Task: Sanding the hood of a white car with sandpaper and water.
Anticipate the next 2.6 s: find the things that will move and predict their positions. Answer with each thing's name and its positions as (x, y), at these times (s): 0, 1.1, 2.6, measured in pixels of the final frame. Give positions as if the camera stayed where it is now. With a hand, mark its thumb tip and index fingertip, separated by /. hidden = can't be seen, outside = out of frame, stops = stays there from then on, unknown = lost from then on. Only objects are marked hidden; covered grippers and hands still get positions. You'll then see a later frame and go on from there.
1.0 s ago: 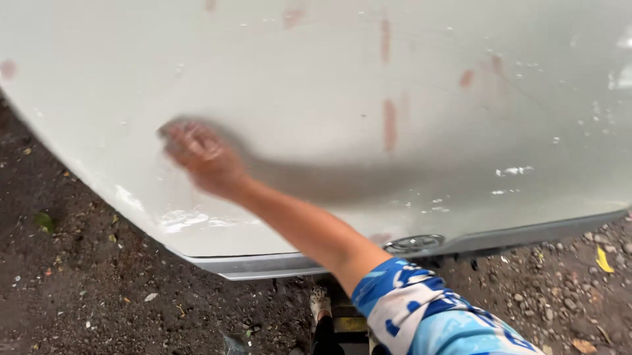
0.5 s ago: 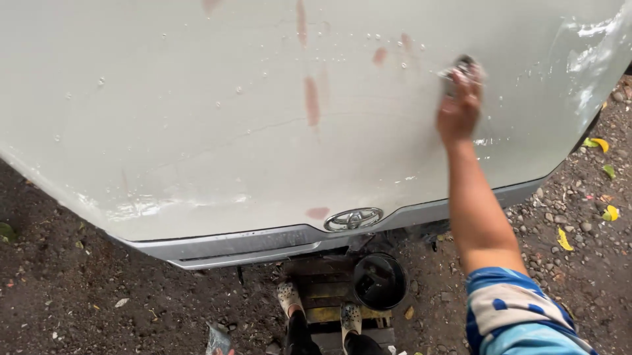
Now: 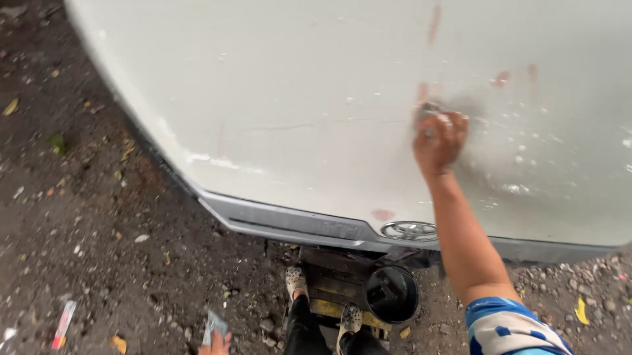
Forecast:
wet folded sandpaper pad: (429, 111) (429, 177) hidden
gray sandpaper sheet: hidden (207, 287) (225, 287)
right hand: (432, 128)/(431, 126) (413, 201)/(416, 183) (216, 172)/(218, 170)

